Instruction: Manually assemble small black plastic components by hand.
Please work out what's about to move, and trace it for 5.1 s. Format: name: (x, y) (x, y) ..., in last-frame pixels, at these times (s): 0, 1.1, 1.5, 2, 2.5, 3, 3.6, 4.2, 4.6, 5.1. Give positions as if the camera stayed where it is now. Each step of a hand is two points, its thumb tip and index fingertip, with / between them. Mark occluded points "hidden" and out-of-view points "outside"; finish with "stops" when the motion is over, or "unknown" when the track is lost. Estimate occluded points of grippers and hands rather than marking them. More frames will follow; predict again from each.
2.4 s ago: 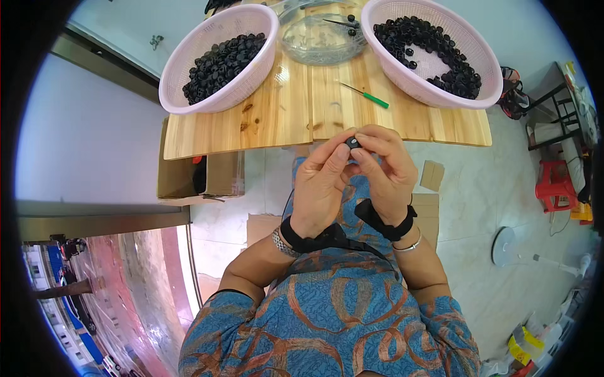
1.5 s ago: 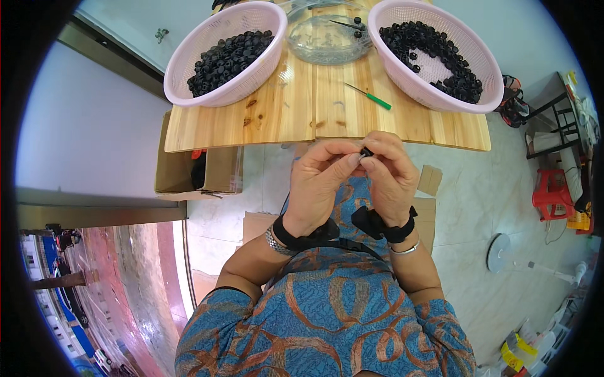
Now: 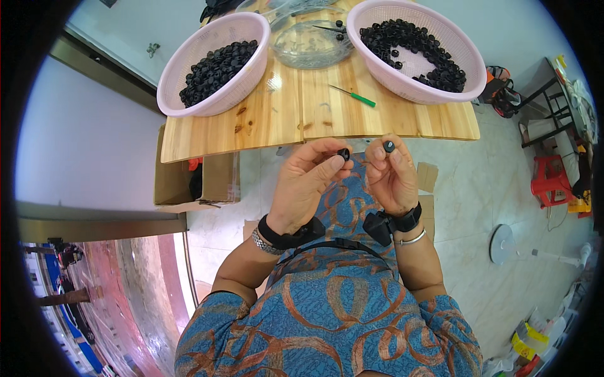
black plastic insert with spring: (388, 146) (372, 149) (350, 155) (344, 155) (348, 153) (352, 154) (354, 156) hidden hidden hidden
right hand: (395, 152)/(386, 139) (378, 153)/(373, 139) (350, 165)/(354, 148) (348, 165)/(352, 150) (353, 164)/(355, 149) (357, 164)/(362, 151) (356, 166)/(362, 153) (359, 170)/(362, 157) (359, 171)/(361, 156) (355, 178)/(363, 160)

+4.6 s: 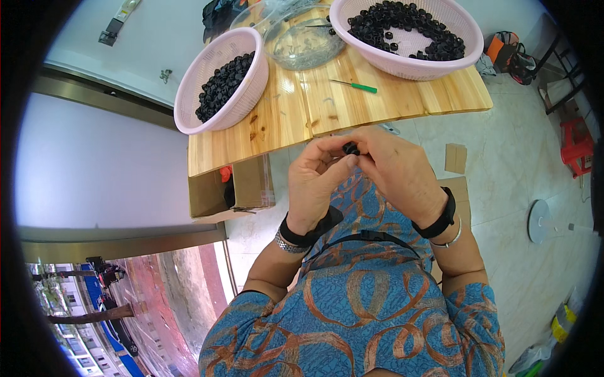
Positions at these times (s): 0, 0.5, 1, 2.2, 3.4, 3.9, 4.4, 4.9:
black plastic outer housing: (350, 148) (352, 153) (346, 153) (333, 143) (338, 144) (339, 145) (343, 142) (336, 156)
left hand: (352, 161)/(349, 141) (348, 162)/(349, 145) (338, 156)/(343, 139) (320, 148)/(326, 126) (324, 153)/(331, 134) (328, 154)/(334, 137) (336, 155)/(338, 132) (326, 158)/(336, 146)
right hand: (364, 158)/(362, 142) (361, 165)/(365, 146) (351, 166)/(356, 149) (335, 155)/(331, 132) (345, 156)/(344, 138) (346, 155)/(345, 142) (353, 141)/(346, 142) (349, 160)/(342, 145)

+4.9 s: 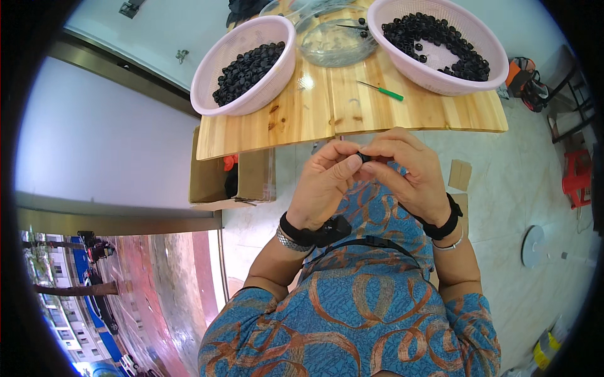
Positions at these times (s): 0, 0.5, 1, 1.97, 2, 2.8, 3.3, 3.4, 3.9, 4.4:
black plastic outer housing: (362, 157) (318, 138) (311, 143) (325, 148) (324, 148) (324, 151) (323, 145) (322, 142) (317, 134) (320, 132)
green-handled screwdriver: (383, 90) (380, 88) (366, 129) (346, 153) (345, 152) (343, 160) (345, 156) (343, 154) (342, 151) (354, 149)
left hand: (351, 159)/(362, 147) (305, 144)/(320, 131) (296, 149)/(312, 135) (319, 155)/(325, 140) (317, 153)/(326, 139) (311, 148)/(336, 147) (306, 145)/(330, 136) (307, 143)/(331, 133) (300, 137)/(323, 125) (305, 136)/(325, 123)
right hand: (375, 163)/(371, 147) (393, 95)/(392, 88) (380, 132)/(371, 123) (377, 164)/(363, 151) (376, 163)/(363, 149) (377, 180)/(359, 157) (370, 177)/(355, 151) (369, 176)/(352, 151) (353, 160)/(347, 145) (360, 156)/(352, 143)

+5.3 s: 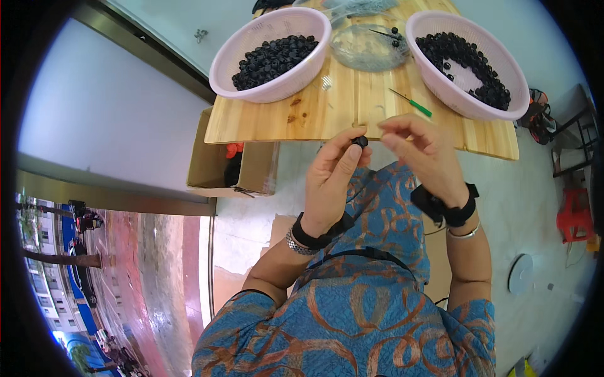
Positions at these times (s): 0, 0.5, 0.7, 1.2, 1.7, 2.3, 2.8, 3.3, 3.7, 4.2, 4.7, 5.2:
black plastic outer housing: (360, 142) (379, 159) (381, 160) (380, 156) (385, 159) (393, 167) (388, 171) (390, 172) (391, 167) (388, 160) stops
black plastic insert with spring: hidden hidden (385, 161) (392, 157) (398, 158) (425, 157) (431, 164) (423, 171) (408, 169) (403, 166) (400, 164) (398, 163)
left hand: (354, 149)/(360, 129) (378, 168)/(385, 147) (378, 171)/(383, 152) (379, 165)/(384, 147) (383, 170)/(386, 151) (391, 177)/(396, 159) (388, 183)/(393, 163) (385, 184)/(387, 157) (387, 179)/(389, 156) (383, 170)/(386, 150) (383, 170)/(386, 150) (377, 165)/(384, 147)
right hand: (388, 141)/(387, 128) (391, 160)/(385, 155) (395, 163)/(388, 157) (403, 159)/(393, 154) (408, 165)/(400, 150) (436, 160)/(426, 147) (434, 175)/(430, 155) (424, 180)/(425, 160) (408, 180)/(413, 161) (405, 177)/(411, 163) stops

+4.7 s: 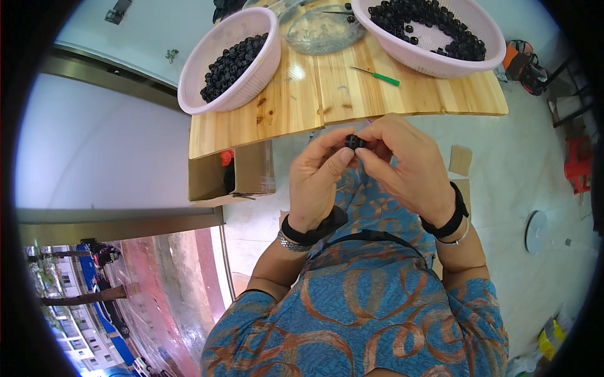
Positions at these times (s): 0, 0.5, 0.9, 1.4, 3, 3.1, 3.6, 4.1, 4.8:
black plastic outer housing: (352, 141) (349, 140) (352, 139) (356, 145) (358, 148) (358, 149) (356, 151) (352, 155) (348, 174)
left hand: (349, 153)/(350, 131) (342, 148)/(347, 129) (344, 149)/(350, 128) (351, 155)/(353, 132) (354, 159)/(354, 137) (356, 160)/(356, 136) (353, 160)/(356, 138) (355, 166)/(352, 145) (348, 184)/(349, 161)
right hand: (368, 154)/(372, 141) (366, 153)/(369, 140) (379, 153)/(381, 140) (377, 155)/(378, 140) (378, 163)/(380, 149) (375, 163)/(380, 151) (374, 164)/(371, 153) (365, 167)/(370, 153) (359, 185)/(369, 171)

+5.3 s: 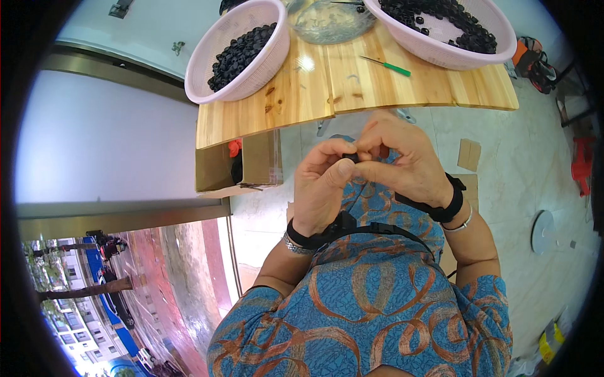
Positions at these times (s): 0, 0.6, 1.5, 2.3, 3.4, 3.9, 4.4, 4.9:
black plastic outer housing: (349, 157) (358, 143) hidden hidden hidden hidden hidden hidden
small black plastic piece: hidden hidden hidden hidden (326, 114) (325, 139) (331, 144) (312, 115)
left hand: (347, 165)/(352, 149) (342, 144)/(347, 133) outside (279, 2)/outside (318, 118)/(322, 106) (319, 144)/(324, 133) (322, 148)/(328, 137) (304, 122)/(308, 110)
right hand: (361, 169)/(369, 156) (365, 158)/(365, 139) (407, 140)/(406, 127) (422, 138)/(423, 128) (325, 13)/(326, 10) (326, 26)/(329, 28) (341, 27)/(343, 27) (314, 6)/(319, 7)

